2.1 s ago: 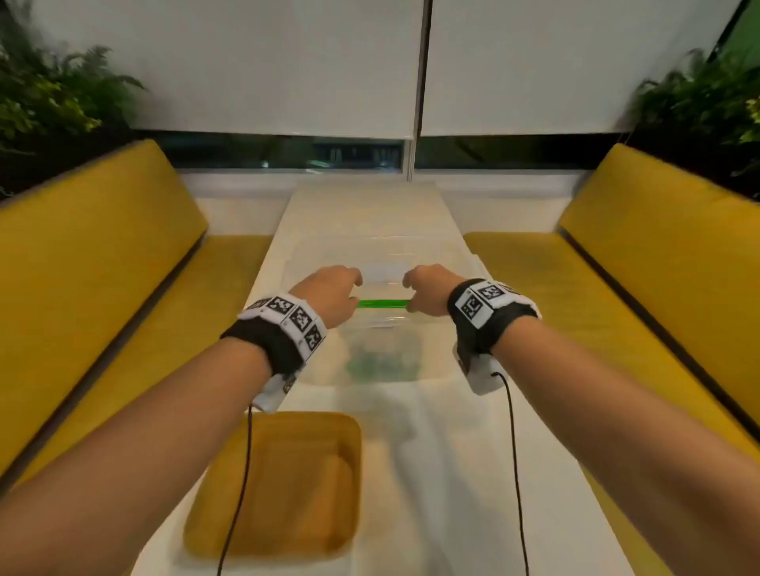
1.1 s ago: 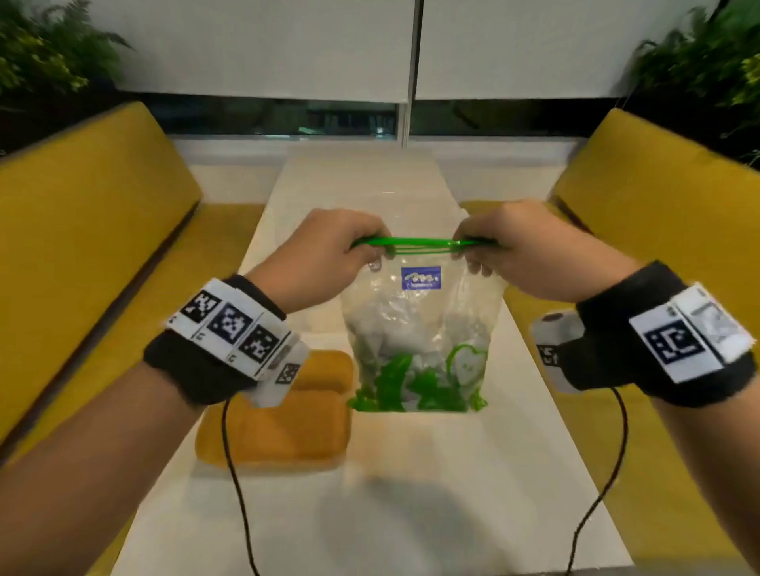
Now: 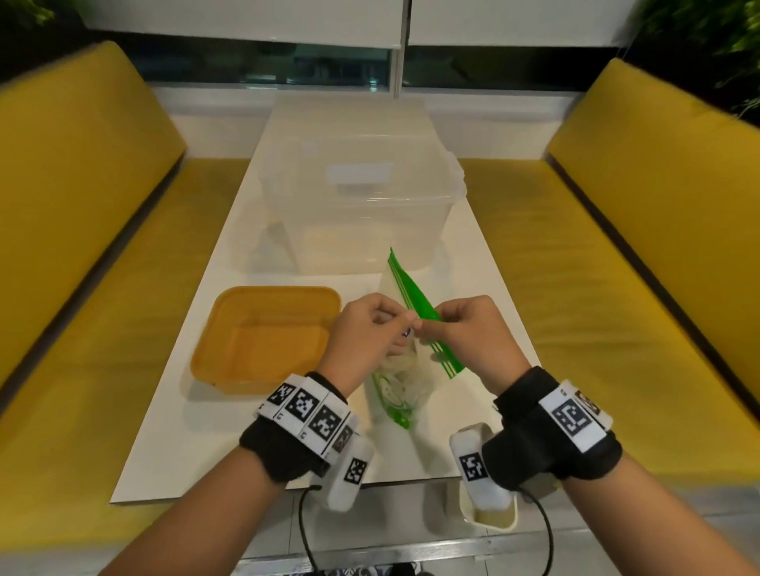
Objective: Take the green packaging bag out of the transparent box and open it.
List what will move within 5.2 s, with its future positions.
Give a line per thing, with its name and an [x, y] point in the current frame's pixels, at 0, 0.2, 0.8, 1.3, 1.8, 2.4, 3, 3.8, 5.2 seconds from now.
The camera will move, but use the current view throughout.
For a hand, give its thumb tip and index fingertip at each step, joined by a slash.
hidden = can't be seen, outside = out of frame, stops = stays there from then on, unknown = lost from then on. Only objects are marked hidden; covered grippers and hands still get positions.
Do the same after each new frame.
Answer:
clear zip bag with green trim: [410, 350] [410, 349] [403, 358] [407, 363] [409, 364] [414, 368] [422, 363] [422, 371] [436, 371]
left hand: [410, 313]/[405, 319] [403, 310]/[402, 312] [397, 320]/[398, 327] [384, 330]/[386, 325] [366, 337]/[384, 327] [389, 300]/[390, 328] [376, 341]/[388, 342] [371, 347]/[378, 356] [391, 362]/[397, 359]
right hand: [411, 321]/[423, 338] [422, 316]/[415, 329] [405, 327]/[411, 332] [432, 329]/[440, 333] [449, 324]/[450, 319] [423, 317]/[425, 316] [458, 341]/[444, 324] [451, 342]/[454, 344] [472, 356]/[459, 346]

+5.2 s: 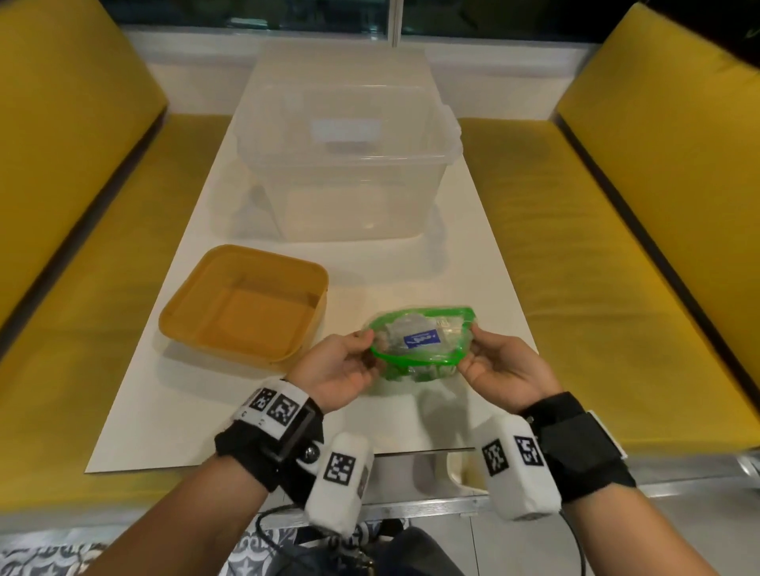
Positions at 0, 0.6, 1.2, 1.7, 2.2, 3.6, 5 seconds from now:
clear zip bag with green trim: [420, 344] [436, 326] [436, 333] [436, 329] [431, 320] [433, 326] [429, 332]
left hand: [374, 335]/[381, 331] [389, 309]/[388, 302] [384, 328]/[411, 328] [394, 325]/[410, 302] [398, 314]/[409, 294] [382, 318]/[389, 315] [393, 337]/[398, 319]
right hand: [458, 330]/[446, 319] [480, 306]/[473, 299] [466, 323]/[462, 324] [470, 330]/[451, 306] [477, 311]/[461, 297] [476, 309]/[471, 308] [461, 334]/[446, 296]

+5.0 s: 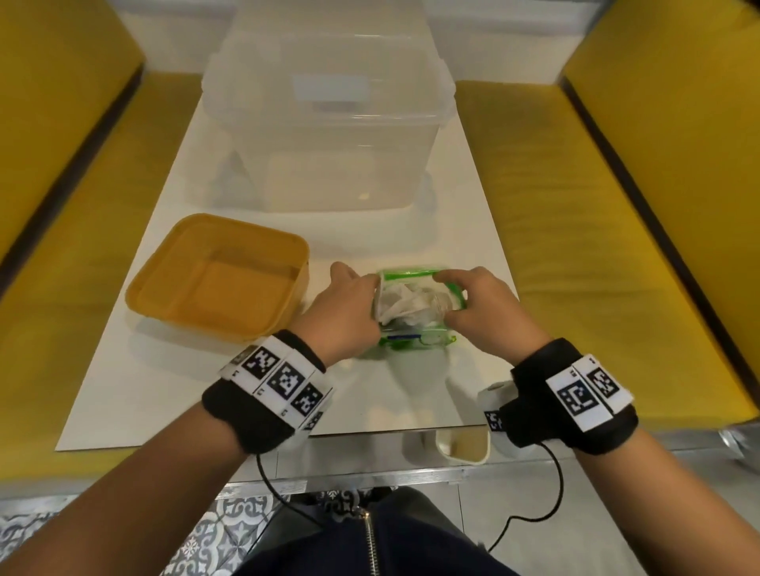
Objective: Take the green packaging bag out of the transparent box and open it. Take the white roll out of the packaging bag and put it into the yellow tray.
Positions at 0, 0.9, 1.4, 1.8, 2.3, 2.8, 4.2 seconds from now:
clear zip bag with green trim: [414, 309] [399, 303] stops
bunch of white sachets: hidden hidden [406, 297] [417, 281] [393, 244] [365, 255] [323, 283]
left hand: [376, 313]/[383, 295] [240, 361]/[247, 308] [277, 323]/[290, 325] [371, 302]/[354, 243] [398, 259]/[412, 243] [382, 266]/[396, 256] [332, 270]/[355, 263]
right hand: [448, 311]/[434, 270] [466, 293]/[457, 259] [426, 303]/[403, 282] [436, 272]/[426, 276] [410, 236]/[403, 236] [406, 259]/[403, 250] [446, 294]/[472, 298]

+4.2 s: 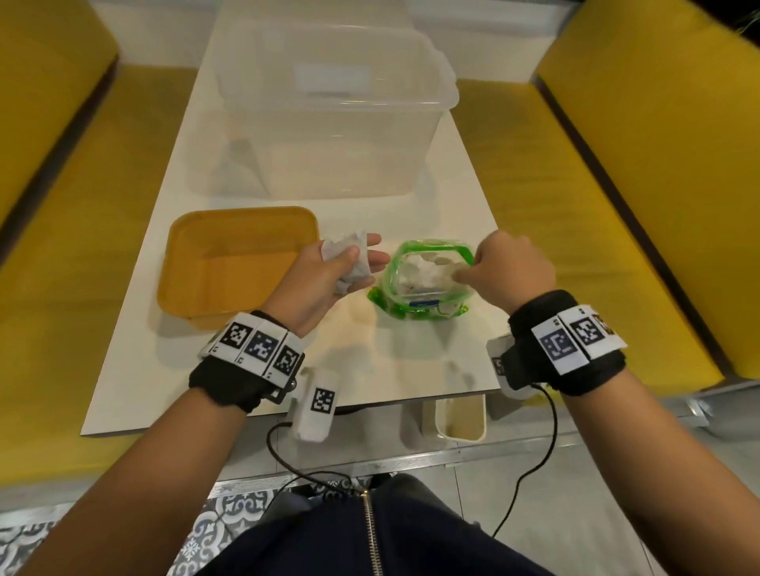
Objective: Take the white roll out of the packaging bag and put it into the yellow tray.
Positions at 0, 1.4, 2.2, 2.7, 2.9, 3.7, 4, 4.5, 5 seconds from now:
bunch of white sachets: [347, 259] [343, 250] [198, 248] [165, 242] [161, 238] [158, 232] [152, 232] [85, 243] [132, 271]
single white sachet: hidden hidden hidden hidden hidden hidden hidden [173, 218] [176, 242]
left hand: [357, 245]/[377, 240] [317, 182]/[380, 226] [225, 263]/[230, 241] [159, 244]/[179, 232] [163, 232]/[187, 226] [176, 229]/[171, 223] [178, 232]/[170, 218] [107, 225]/[102, 234] [160, 260]/[144, 260]
right hand: [458, 269]/[483, 271] [360, 230]/[350, 229] [202, 253]/[219, 238] [189, 222]/[189, 220] [176, 226]/[183, 209] [184, 218]/[180, 211] [175, 214]/[187, 207] [186, 199]/[195, 200] [198, 234]/[199, 226]

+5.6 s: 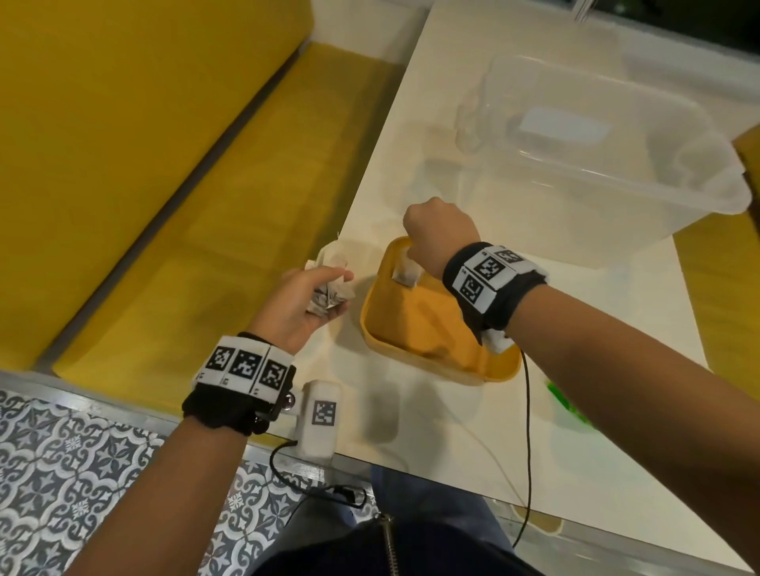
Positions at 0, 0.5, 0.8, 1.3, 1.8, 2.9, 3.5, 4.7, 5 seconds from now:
bunch of white sachets: [329, 285] [351, 272] [353, 276] [362, 279] [329, 266] [359, 309] stops
single white sachet: hidden hidden [401, 276] [407, 291] [449, 257] [407, 293] [406, 298] [397, 290] [397, 291]
left hand: [343, 268]/[349, 265] [364, 269]/[367, 264] [364, 265]/[375, 259] [392, 283]/[395, 267] [355, 263]/[341, 265] [390, 317]/[375, 314] stops
right hand: [425, 234]/[426, 240] [365, 236]/[366, 219] [401, 261]/[401, 248] [404, 269]/[403, 255] [453, 242]/[456, 243] [433, 269]/[440, 261] [428, 278]/[428, 273] [413, 276]/[420, 280] [404, 279]/[411, 290]

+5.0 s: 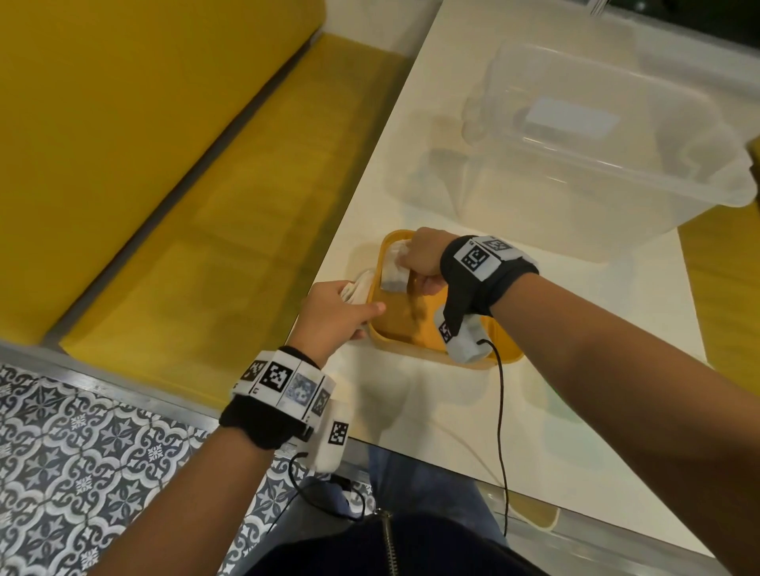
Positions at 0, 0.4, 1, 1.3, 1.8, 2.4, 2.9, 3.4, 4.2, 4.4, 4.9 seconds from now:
bunch of white sachets: [359, 289] [333, 286] [365, 259] [372, 263] [385, 263] [318, 261] [314, 270] [311, 278] [324, 275] [336, 281] [340, 286]
single white sachet: hidden hidden [400, 274] [428, 262] [429, 272] [422, 285] [395, 290] [392, 292] [392, 300] stops
left hand: [385, 300]/[370, 295] [351, 273]/[355, 277] [387, 265]/[389, 259] [381, 254]/[387, 250] [408, 251]/[419, 256] [327, 257]/[341, 260] [323, 262]/[337, 264] [325, 275]/[329, 267] [338, 276]/[348, 266] [359, 275]/[365, 270] [359, 270]/[365, 264]
right hand: [403, 264]/[410, 275] [410, 254]/[422, 265] [390, 251]/[389, 238] [434, 244]/[438, 236] [424, 249]/[430, 239] [413, 268]/[418, 264] [404, 276]/[411, 271] [401, 277]/[404, 274] [407, 251]/[416, 255] [408, 229]/[406, 235] [398, 244]/[396, 242]

